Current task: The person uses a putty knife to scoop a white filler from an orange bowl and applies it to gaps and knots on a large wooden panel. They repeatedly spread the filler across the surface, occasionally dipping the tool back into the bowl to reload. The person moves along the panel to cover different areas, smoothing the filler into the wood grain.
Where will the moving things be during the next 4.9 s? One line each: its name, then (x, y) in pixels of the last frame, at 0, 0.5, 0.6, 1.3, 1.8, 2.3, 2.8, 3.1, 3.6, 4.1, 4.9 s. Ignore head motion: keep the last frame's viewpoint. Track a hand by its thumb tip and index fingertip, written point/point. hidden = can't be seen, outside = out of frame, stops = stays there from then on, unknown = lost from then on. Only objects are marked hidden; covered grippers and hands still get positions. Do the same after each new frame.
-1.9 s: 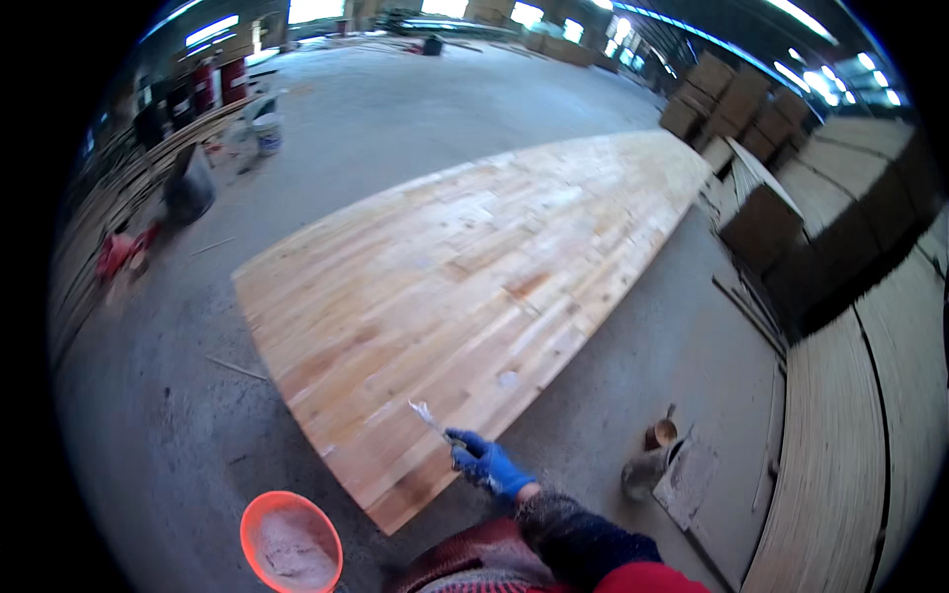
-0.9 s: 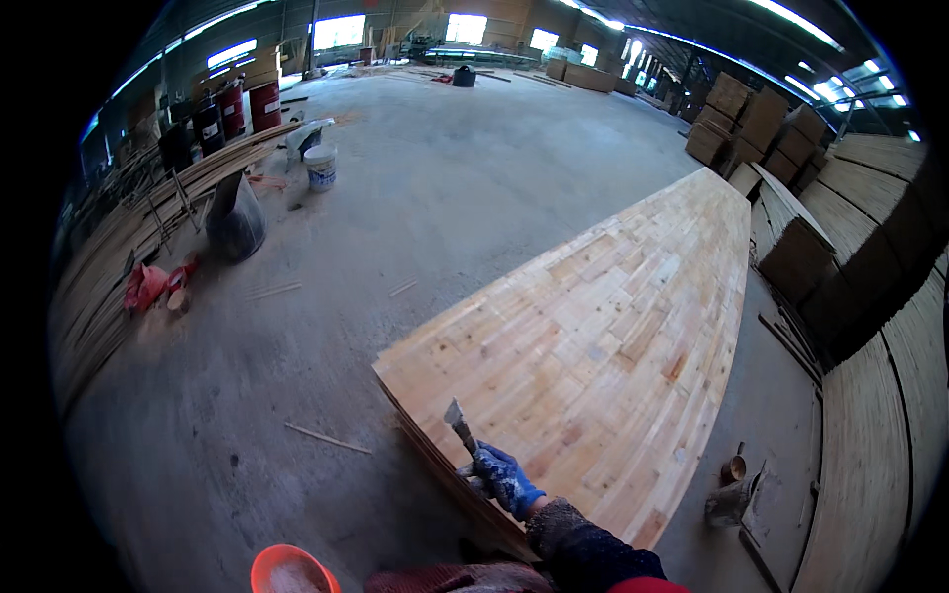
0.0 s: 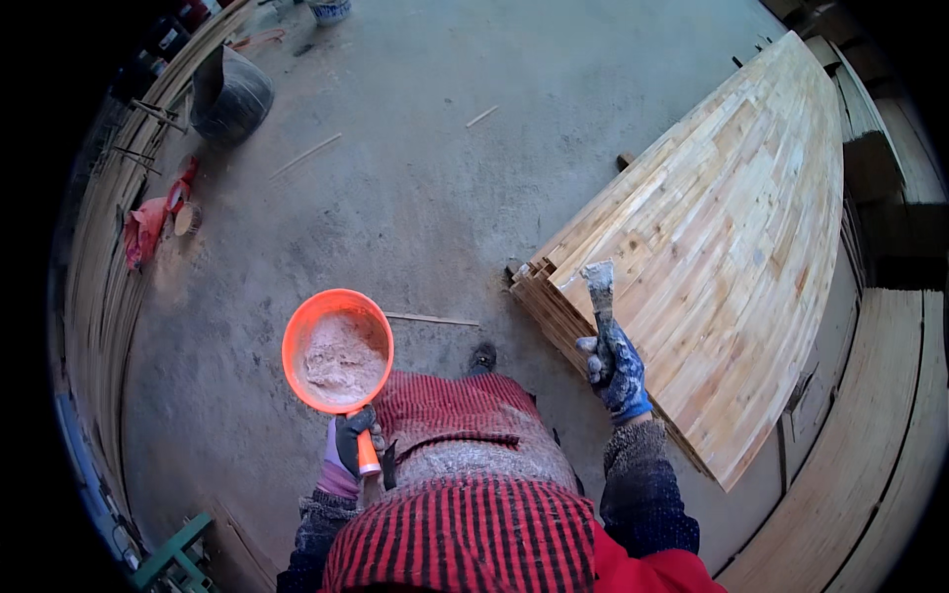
orange handled bowl of filler: (338, 351) (301, 283) (293, 278) (298, 296) (290, 297) (288, 281) (314, 286) (303, 280) (309, 283) (309, 279) (306, 288)
putty knife with dark handle: (602, 310) (575, 278) (575, 275) (572, 278) (573, 257) (572, 261) (571, 237) (561, 258) (565, 249) (575, 255) (567, 241)
left hand: (366, 417)/(367, 413) (301, 344)/(306, 341) (291, 338)/(295, 335) (296, 351)/(302, 350) (290, 350)/(296, 349) (285, 334)/(290, 332) (310, 341)/(314, 345) (300, 333)/(307, 334) (302, 335)/(307, 338) stops
right hand: (614, 334)/(602, 320) (577, 298)/(580, 290) (574, 296)/(579, 287) (579, 303)/(583, 295) (579, 277)/(585, 270) (581, 260)/(580, 267) (586, 238)/(587, 245) (574, 259)/(576, 265) (575, 250)/(580, 257) (580, 274)/(587, 268) (576, 244)/(582, 246)

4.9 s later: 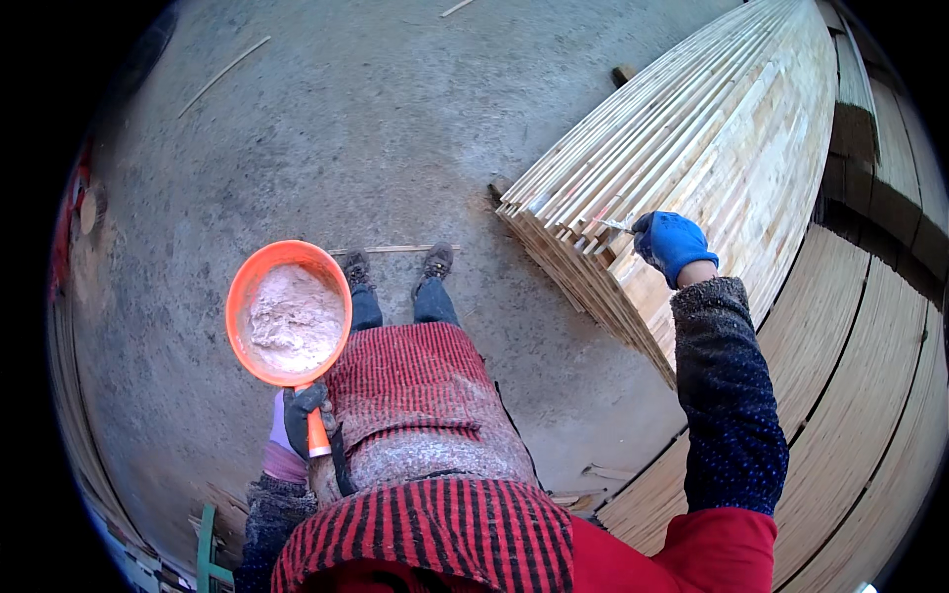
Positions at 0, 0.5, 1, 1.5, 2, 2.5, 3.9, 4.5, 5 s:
orange handled bowl of filler: (289, 313) (291, 310) (292, 311) (291, 308) (288, 307) (432, 252) (392, 256) (396, 253) (400, 253)
putty knife with dark handle: (629, 228) (647, 219) (630, 218) (604, 221) (598, 233) (498, 266) (646, 254) (646, 248) (609, 280)
left hand: (316, 389)/(321, 387) (319, 388)/(321, 386) (318, 389)/(319, 387) (316, 385)/(317, 382) (314, 384)/(316, 382) (416, 338)/(412, 324) (399, 342)/(397, 341) (399, 340)/(397, 341) (399, 348)/(395, 343)
right hand: (643, 239)/(644, 237) (663, 232)/(661, 226) (648, 224)/(647, 221) (617, 228)/(617, 230) (610, 238)/(610, 243) (541, 303)/(530, 278) (646, 283)/(650, 268) (646, 272)/(648, 262) (616, 318)/(619, 292)

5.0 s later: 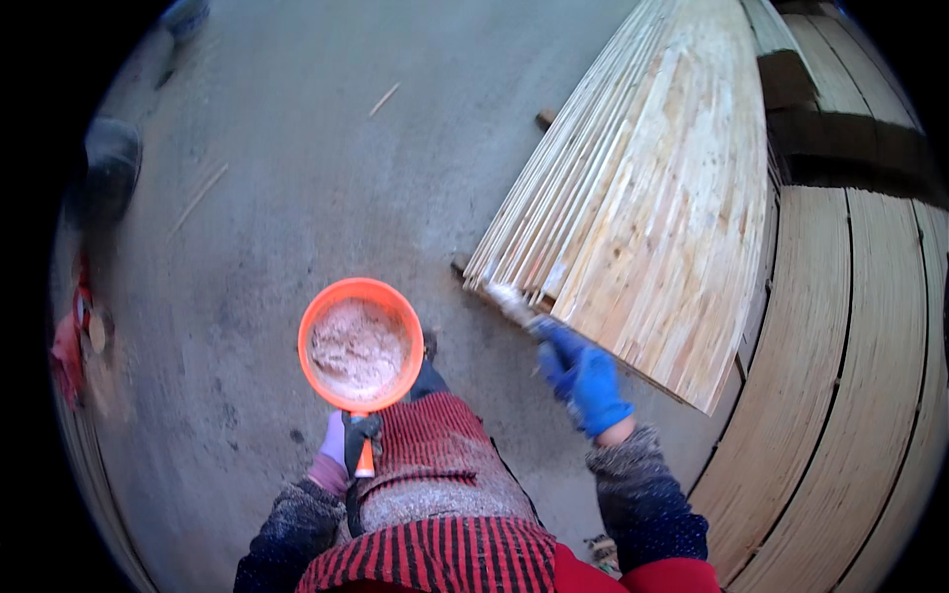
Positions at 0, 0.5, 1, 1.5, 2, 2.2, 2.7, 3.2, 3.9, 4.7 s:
orange handled bowl of filler: (360, 344) (406, 336) (453, 400) (628, 435) (737, 399) (759, 413) (781, 424) (802, 383) (785, 331) (776, 352)
putty knife with dark handle: (529, 320) (469, 373) (466, 427) (633, 453) (735, 415) (756, 425) (778, 433) (801, 392) (787, 337) (776, 356)
left hand: (376, 422)/(374, 419) (394, 428)/(394, 424) (419, 469)/(413, 462) (577, 486)/(564, 483) (693, 438)/(684, 436) (715, 439)/(711, 440) (749, 442)/(744, 442) (779, 401)/(771, 398) (735, 393)/(732, 394) (679, 497)/(676, 491)
right hand: (545, 351)/(542, 328) (440, 400)/(442, 351) (539, 492)/(552, 467) (640, 488)/(646, 472) (686, 476)/(690, 466) (702, 478)/(701, 468) (743, 467)/(739, 461) (777, 416)/(773, 415) (766, 347)/(765, 350) (736, 371)/(730, 370)

